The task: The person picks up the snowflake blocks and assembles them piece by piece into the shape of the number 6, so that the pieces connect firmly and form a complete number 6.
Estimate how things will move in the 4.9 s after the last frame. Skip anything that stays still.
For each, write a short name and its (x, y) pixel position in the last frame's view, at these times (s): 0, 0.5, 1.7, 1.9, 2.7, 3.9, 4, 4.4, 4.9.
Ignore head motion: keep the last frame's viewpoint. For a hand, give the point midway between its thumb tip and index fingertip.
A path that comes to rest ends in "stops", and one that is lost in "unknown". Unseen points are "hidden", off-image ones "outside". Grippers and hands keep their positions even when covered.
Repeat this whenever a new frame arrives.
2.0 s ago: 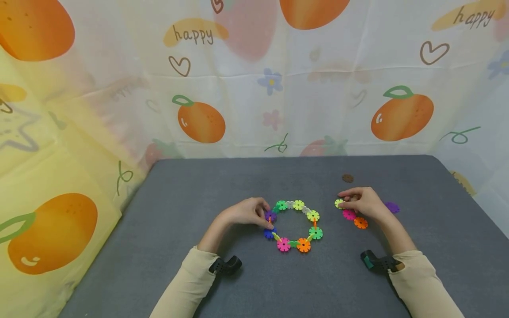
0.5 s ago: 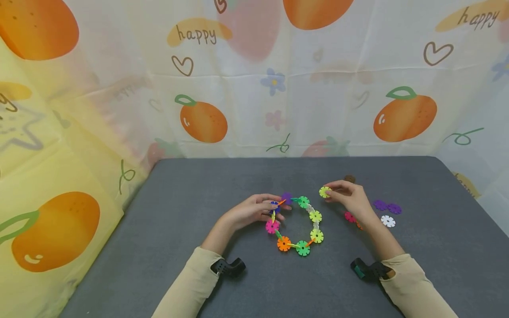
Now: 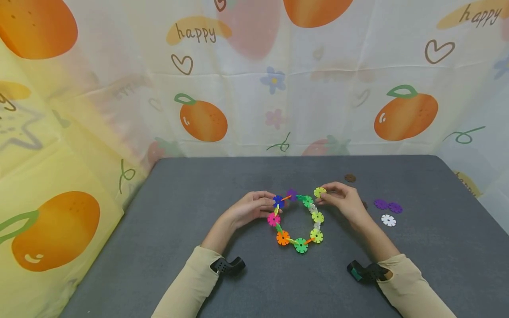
multicolored snowflake block ring: (296, 222) (295, 232) (292, 242) (292, 242) (286, 238) stops
yellow snowflake block: (320, 192) (312, 193) (302, 208) (302, 208) (305, 201) (302, 207) (302, 207) stops
left hand: (272, 201) (278, 205) (285, 211) (286, 211) (282, 206) stops
right hand: (315, 192) (308, 194) (300, 208) (300, 207) (302, 203) (299, 209) (299, 209) (298, 208) (299, 205)

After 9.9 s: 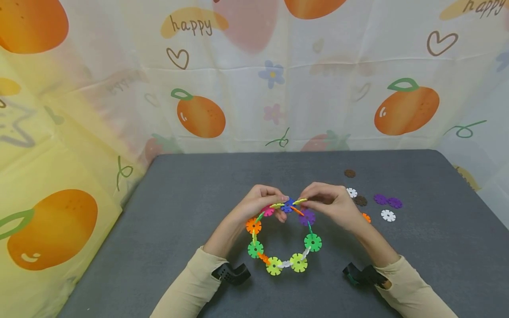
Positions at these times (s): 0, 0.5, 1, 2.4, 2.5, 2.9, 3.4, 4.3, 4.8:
multicolored snowflake block ring: (283, 237) (288, 234) (292, 230) (290, 232) stops
yellow snowflake block: (300, 201) (300, 201) (300, 197) (290, 200) stops
white snowflake block: (352, 192) (352, 192) (352, 192) (352, 192) (352, 192) (350, 191) (351, 191) (328, 191) (311, 195)
right hand: (297, 204) (297, 203) (298, 194) (343, 179) (344, 180) (342, 189) (343, 191) (323, 185) (307, 191)

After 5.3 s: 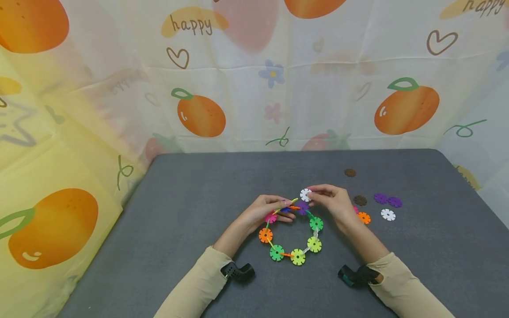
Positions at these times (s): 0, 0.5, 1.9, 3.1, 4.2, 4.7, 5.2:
yellow snowflake block: (293, 201) (296, 204) (295, 206) (286, 207) stops
white snowflake block: (305, 194) (304, 198) (301, 199) (292, 201) stops
dark brown snowflake block: (360, 201) (360, 201) (360, 201) (360, 201) (361, 199) (333, 184) (318, 188)
right hand: (302, 191) (301, 193) (297, 194) (343, 181) (351, 196) (329, 185) (314, 188)

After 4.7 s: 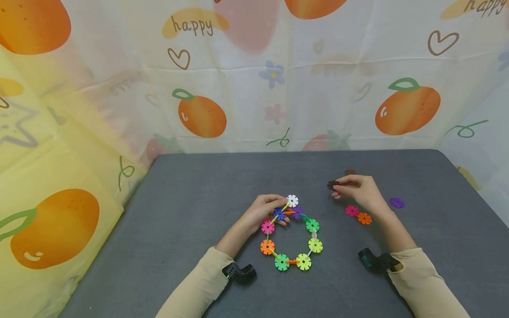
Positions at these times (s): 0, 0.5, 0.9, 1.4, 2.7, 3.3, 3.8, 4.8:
dark brown snowflake block: (333, 185) (319, 188) (310, 192) (304, 198) (302, 202) stops
right hand: (329, 185) (314, 188) (307, 192) (301, 199) (298, 204) (299, 202) (314, 196) (345, 209)

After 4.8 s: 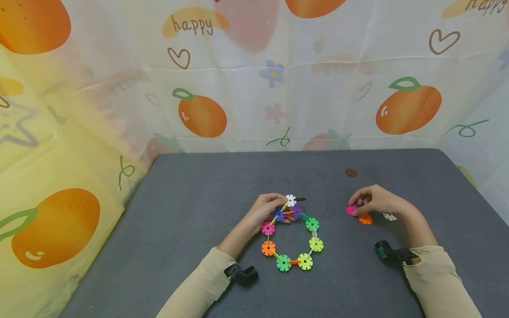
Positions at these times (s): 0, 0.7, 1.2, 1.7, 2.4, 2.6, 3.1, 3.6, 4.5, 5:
multicolored snowflake block ring: (291, 238) (290, 239) (289, 239) (287, 251) stops
yellow snowflake block: (285, 207) (282, 207) (279, 208) (285, 217) stops
white snowflake block: (290, 201) (288, 201) (286, 200) (292, 212) (286, 209) stops
dark brown snowflake block: (301, 199) (298, 200) (296, 200) (302, 213) (298, 208) stops
pink snowflake block: (352, 210) (343, 203) (310, 212) (312, 221) (311, 213) (310, 207) (307, 206) stops
left hand: (283, 199) (284, 201) (282, 201) (288, 203) (291, 205) (292, 206) (292, 206) (293, 207) (289, 202) (288, 203)
right hand: (345, 209) (335, 200) (305, 208) (305, 216) (302, 209) (304, 203) (301, 204) (299, 206) (313, 198) (334, 181)

